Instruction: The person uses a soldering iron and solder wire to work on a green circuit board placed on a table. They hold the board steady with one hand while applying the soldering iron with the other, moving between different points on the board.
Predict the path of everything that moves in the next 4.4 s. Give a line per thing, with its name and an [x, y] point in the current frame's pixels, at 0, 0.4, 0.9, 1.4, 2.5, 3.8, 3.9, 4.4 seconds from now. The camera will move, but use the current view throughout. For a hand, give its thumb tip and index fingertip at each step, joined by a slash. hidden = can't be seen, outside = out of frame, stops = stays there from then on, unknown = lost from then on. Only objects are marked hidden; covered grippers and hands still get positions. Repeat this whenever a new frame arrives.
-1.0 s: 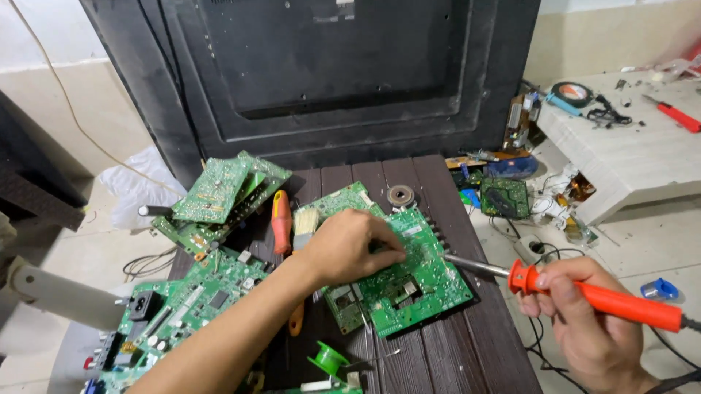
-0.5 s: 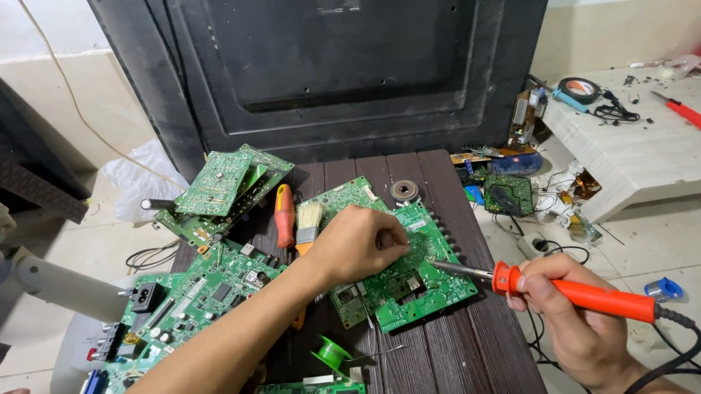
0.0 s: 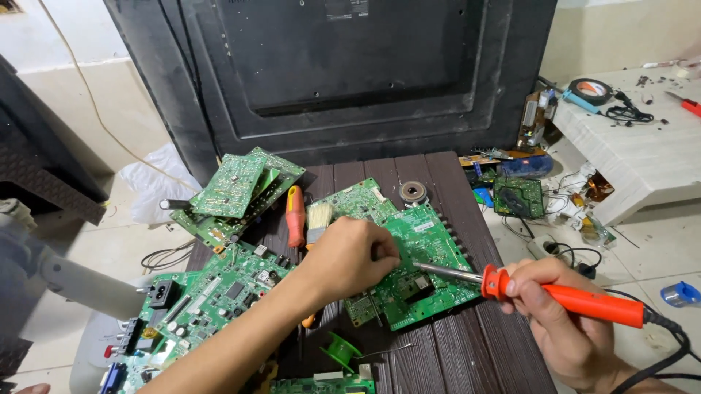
red-handled soldering iron: [530, 290] [520, 288] [510, 288] [505, 283] [502, 287] [506, 288] [505, 288] [501, 296]
left hand: [391, 258]/[394, 262] [385, 270]/[389, 270] [386, 267]/[387, 265] stops
right hand: [529, 285]/[510, 294] [520, 283]/[503, 292] [509, 285]/[494, 293] [502, 282]/[487, 290] [499, 286]/[488, 300] [502, 284]/[490, 295] [502, 285]/[489, 296] [495, 294]/[487, 307]

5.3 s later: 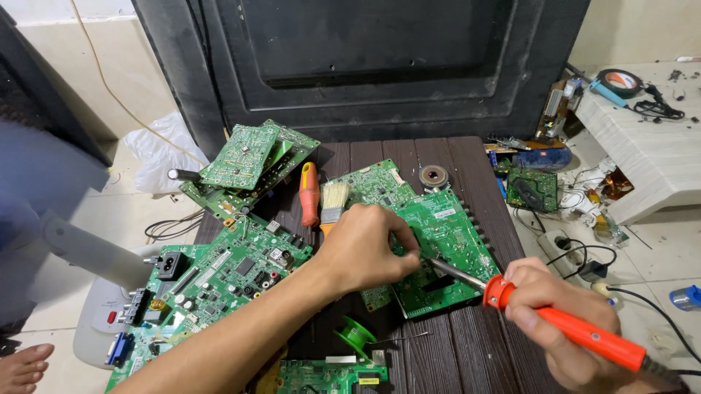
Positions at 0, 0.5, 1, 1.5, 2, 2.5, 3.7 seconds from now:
red-handled soldering iron: [530, 308] [544, 299] [538, 301] stops
right hand: [521, 312]/[514, 325] [543, 302]/[525, 304] [536, 303]/[518, 307] stops

